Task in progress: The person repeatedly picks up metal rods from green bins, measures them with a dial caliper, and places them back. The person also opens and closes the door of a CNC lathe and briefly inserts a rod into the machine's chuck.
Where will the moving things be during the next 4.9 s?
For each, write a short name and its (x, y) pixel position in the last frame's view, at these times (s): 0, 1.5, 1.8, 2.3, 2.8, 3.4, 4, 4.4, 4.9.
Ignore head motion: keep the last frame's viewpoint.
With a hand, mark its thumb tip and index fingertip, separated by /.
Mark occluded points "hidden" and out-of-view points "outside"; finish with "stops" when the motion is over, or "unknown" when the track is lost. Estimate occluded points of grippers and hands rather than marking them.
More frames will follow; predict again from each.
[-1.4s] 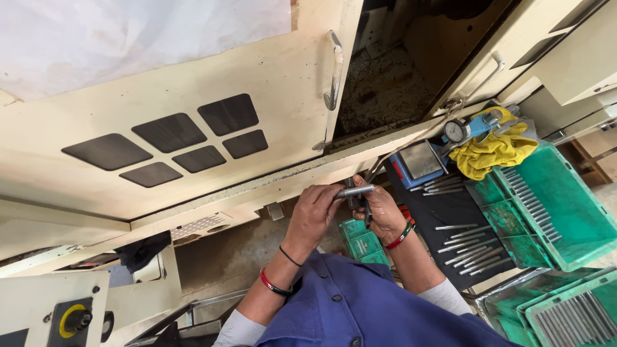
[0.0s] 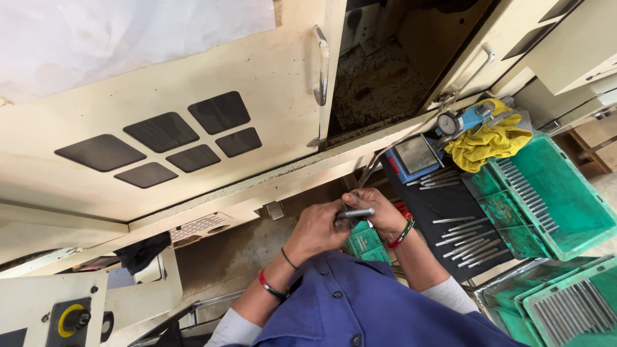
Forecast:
steel rod: (355, 214) (354, 199) (356, 201) (344, 216) (350, 219) (349, 230) (326, 207) (301, 194) (346, 196)
flat metal snap gauges: (349, 208) (359, 205) (358, 209) (339, 216) (343, 212) (349, 212) (366, 192) (337, 192) (351, 205)
left hand: (348, 226)/(342, 218) (348, 210)/(345, 197) (345, 213)/(343, 199) (346, 222)/(335, 213) (347, 230)/(340, 220) (354, 226)/(353, 232) (336, 212)/(334, 204) (329, 203)/(323, 199) (339, 207)/(339, 196)
right hand: (346, 195)/(344, 206) (363, 178)/(358, 197) (361, 180)/(356, 201) (342, 195)/(338, 215) (347, 187)/(346, 211) (343, 189)/(344, 199) (379, 176)/(371, 187) (351, 186)/(342, 186) (360, 179)/(347, 197)

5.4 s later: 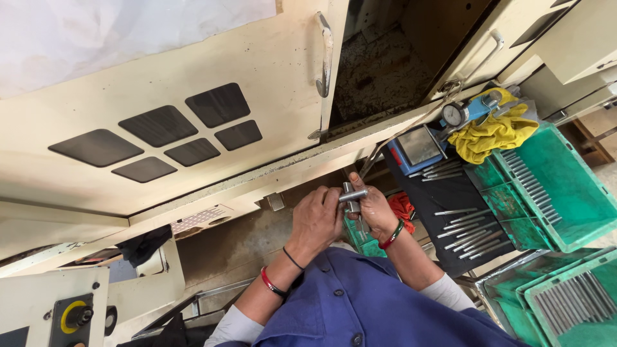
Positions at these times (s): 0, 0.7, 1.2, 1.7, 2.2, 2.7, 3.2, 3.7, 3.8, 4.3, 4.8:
steel rod: (349, 197) (341, 206) (354, 212) (389, 238) (376, 209) (393, 178) (417, 153) (420, 150) (420, 150) (421, 149) (426, 146)
flat metal snap gauges: (352, 203) (341, 208) (354, 209) (380, 226) (447, 221) (457, 201) stops
left hand: (341, 207)/(337, 194) (339, 212)/(340, 208) (364, 233)/(343, 219) (402, 243)/(387, 244) (389, 215)/(385, 204) (396, 193)/(400, 182) (414, 161)/(417, 149) (413, 156)/(414, 156) (415, 156)/(415, 154) (414, 156)/(416, 152) (419, 152)/(419, 149)
right hand: (356, 175)/(347, 199) (342, 183)/(333, 202) (346, 182)/(342, 211) (378, 213)/(373, 223) (441, 209)/(439, 219) (423, 186)/(436, 179) (419, 160)/(421, 158) (419, 153)/(423, 148) (419, 153)/(422, 149) (420, 151)/(423, 148) (426, 148)/(428, 143)

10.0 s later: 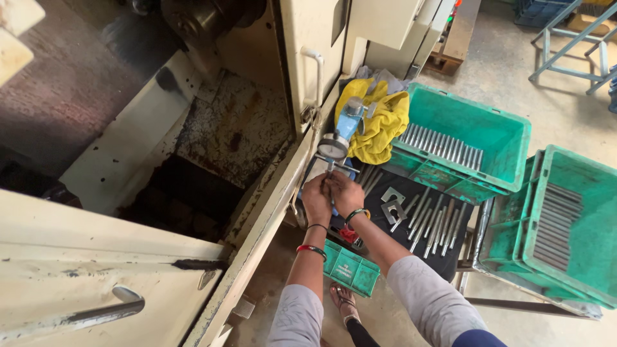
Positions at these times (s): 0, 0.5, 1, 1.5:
steel rod: (330, 170) (395, 179) (482, 110) (456, 143)
left hand: (325, 182)/(325, 174) (391, 189)/(390, 174) (482, 121)/(474, 120) (451, 145)/(448, 145)
right hand: (328, 180)/(333, 172) (394, 185)/(393, 165) (503, 120)/(495, 125) (499, 130)/(495, 123)

